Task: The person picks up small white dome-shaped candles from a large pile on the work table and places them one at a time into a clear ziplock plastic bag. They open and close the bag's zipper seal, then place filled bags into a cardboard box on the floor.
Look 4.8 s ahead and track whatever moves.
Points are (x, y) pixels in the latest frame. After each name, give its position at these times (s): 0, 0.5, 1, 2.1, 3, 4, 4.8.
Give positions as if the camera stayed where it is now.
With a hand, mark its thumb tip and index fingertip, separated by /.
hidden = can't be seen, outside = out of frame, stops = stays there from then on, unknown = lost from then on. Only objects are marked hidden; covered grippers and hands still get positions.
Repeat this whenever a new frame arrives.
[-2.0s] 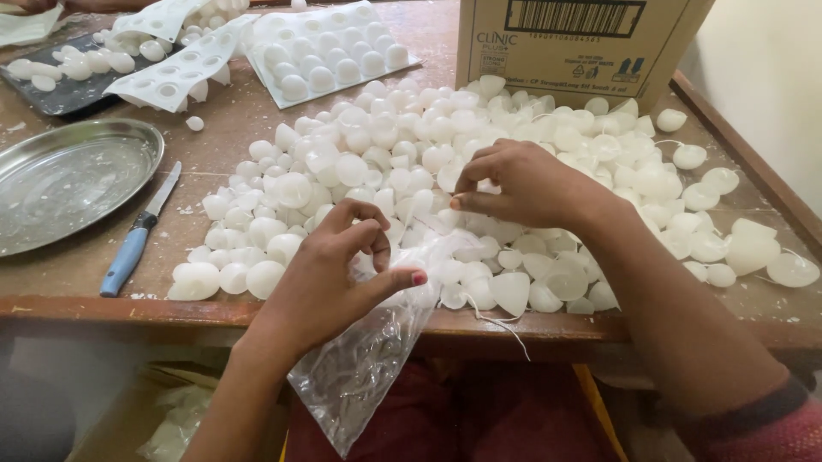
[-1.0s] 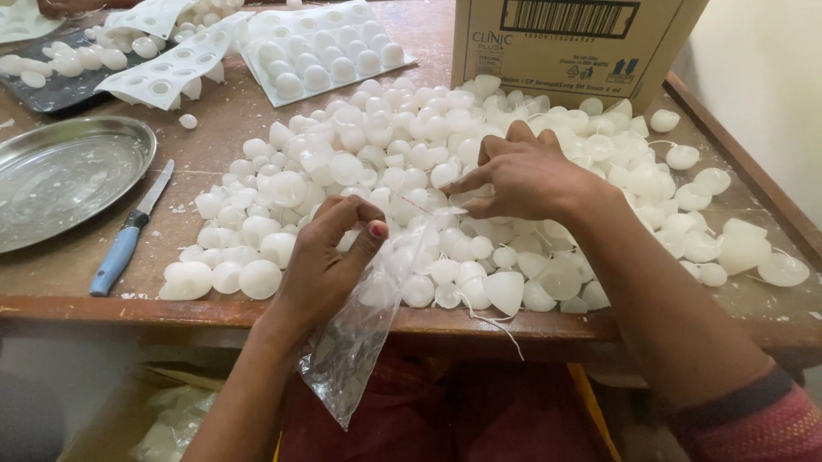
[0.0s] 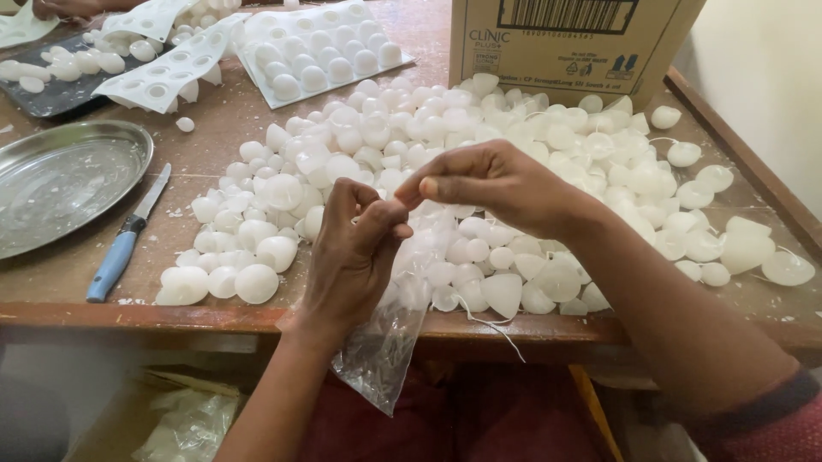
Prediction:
clear ziplock plastic bag: (392, 308) (363, 283) (360, 280) (381, 280) (400, 287) (410, 298) (477, 250)
white dome-shaped candle: (413, 186) (360, 232) (353, 240) (392, 254) hidden hidden (495, 292)
white dome-shaped candle: hidden hidden hidden hidden (449, 120) (427, 217) (468, 247)
left hand: (411, 224)/(404, 213) (354, 194)/(343, 191) (347, 185)/(334, 183) (400, 206)/(385, 188) (428, 203)/(417, 187) (439, 184)/(421, 178) (430, 161)/(414, 179)
right hand: (429, 188)/(411, 194) (449, 198)/(443, 190) (451, 218)/(426, 196) (453, 164)/(447, 158) (482, 104)/(460, 92) (448, 205)/(419, 185) (475, 162)/(476, 151)

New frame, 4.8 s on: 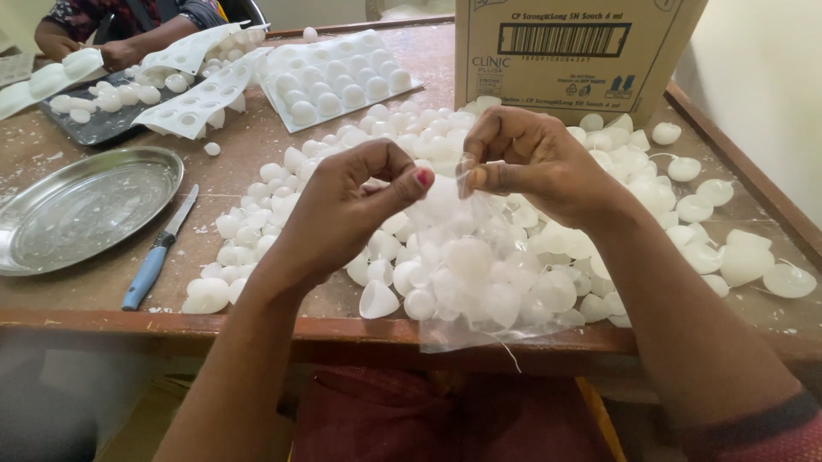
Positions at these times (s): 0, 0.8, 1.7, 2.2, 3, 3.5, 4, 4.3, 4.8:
clear ziplock plastic bag: (478, 263) (444, 267) (441, 273) (452, 257) (440, 262) (421, 250) (414, 257) (420, 263) (468, 286)
white dome-shaped candle: (496, 303) (449, 324) (448, 336) (444, 328) (443, 336) (432, 322) (438, 329) (458, 326) (477, 366)
white dome-shaped candle: (469, 261) (449, 287) (444, 295) (449, 291) (443, 300) (431, 284) (434, 293) (451, 290) (479, 325)
white dome-shaped candle: hidden hidden hidden (455, 253) (444, 260) (443, 247) (443, 252) (444, 255) (483, 283)
left hand: (430, 180)/(417, 197) (450, 165)/(434, 170) (434, 172)/(431, 184) (405, 197)/(383, 159) (407, 230)/(397, 235) (378, 224)/(346, 211) (363, 210)/(370, 210) (357, 224)/(364, 219) (411, 239)/(404, 236)
right hand: (473, 180)/(475, 170) (443, 197)/(441, 187) (466, 135)/(427, 156) (472, 182)/(471, 175) (475, 188)/(477, 182) (471, 185)/(461, 178) (469, 250)/(473, 242) (482, 255)/(498, 258) (520, 229)/(498, 239)

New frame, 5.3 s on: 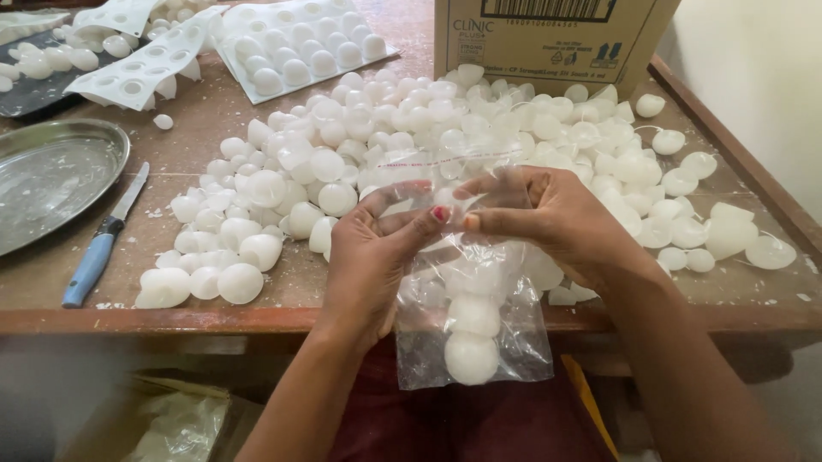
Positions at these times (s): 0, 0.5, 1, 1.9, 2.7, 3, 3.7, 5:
clear ziplock plastic bag: (465, 272) (464, 262) (469, 278) (472, 282) (464, 288) (462, 287) (463, 291) (455, 283)
left hand: (434, 210)/(428, 186) (394, 182)/(411, 178) (385, 198)/(386, 184) (340, 149)/(386, 173) (405, 234)/(406, 199) (409, 230)/(400, 194) (443, 223)/(408, 173) (383, 222)/(358, 187)
right hand: (475, 218)/(467, 202) (509, 171)/(499, 166) (527, 173)/(517, 177) (553, 186)/(528, 184) (504, 209)/(514, 169) (503, 209)/(515, 170) (476, 223)/(495, 151) (507, 210)/(498, 202)

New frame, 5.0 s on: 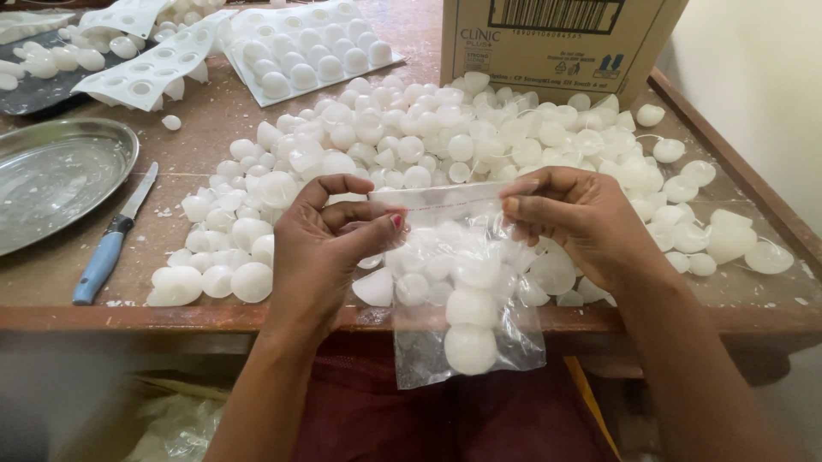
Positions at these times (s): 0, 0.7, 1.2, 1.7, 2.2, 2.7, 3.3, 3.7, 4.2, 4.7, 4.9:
clear ziplock plastic bag: (462, 282) (497, 245) (493, 245) (496, 250) (484, 244) (483, 245) (490, 253) (489, 254) (490, 255) (486, 261) (486, 268)
white dome-shaped candle: (470, 348) (471, 310) (471, 308) (464, 305) (451, 302) (450, 302) (452, 303) (454, 305) (453, 305) stops
white dome-shaped candle: (471, 307) (517, 310) (512, 301) (508, 299) (495, 297) stops
white dome-shaped candle: (478, 267) (471, 256) (477, 262) (475, 258) (461, 254) (460, 254) (461, 255) stops
left hand: (392, 221)/(368, 186) (390, 266)/(359, 179) (436, 215)/(421, 187) (425, 219)/(415, 184) (419, 183)/(419, 185) (418, 184)/(417, 183) (431, 195)/(424, 183) (426, 196)/(419, 185) (438, 204)/(426, 187) (455, 227)/(437, 178) (439, 230)/(433, 199)
right hand: (514, 211)/(505, 203) (529, 176)/(526, 178) (538, 166)/(531, 158) (539, 174)/(536, 166) (536, 171)/(527, 159) (519, 202)/(521, 174) (534, 183)/(524, 173) (532, 183)/(533, 167) (531, 176)/(530, 158) (537, 185)/(533, 181) (535, 206)/(535, 205)

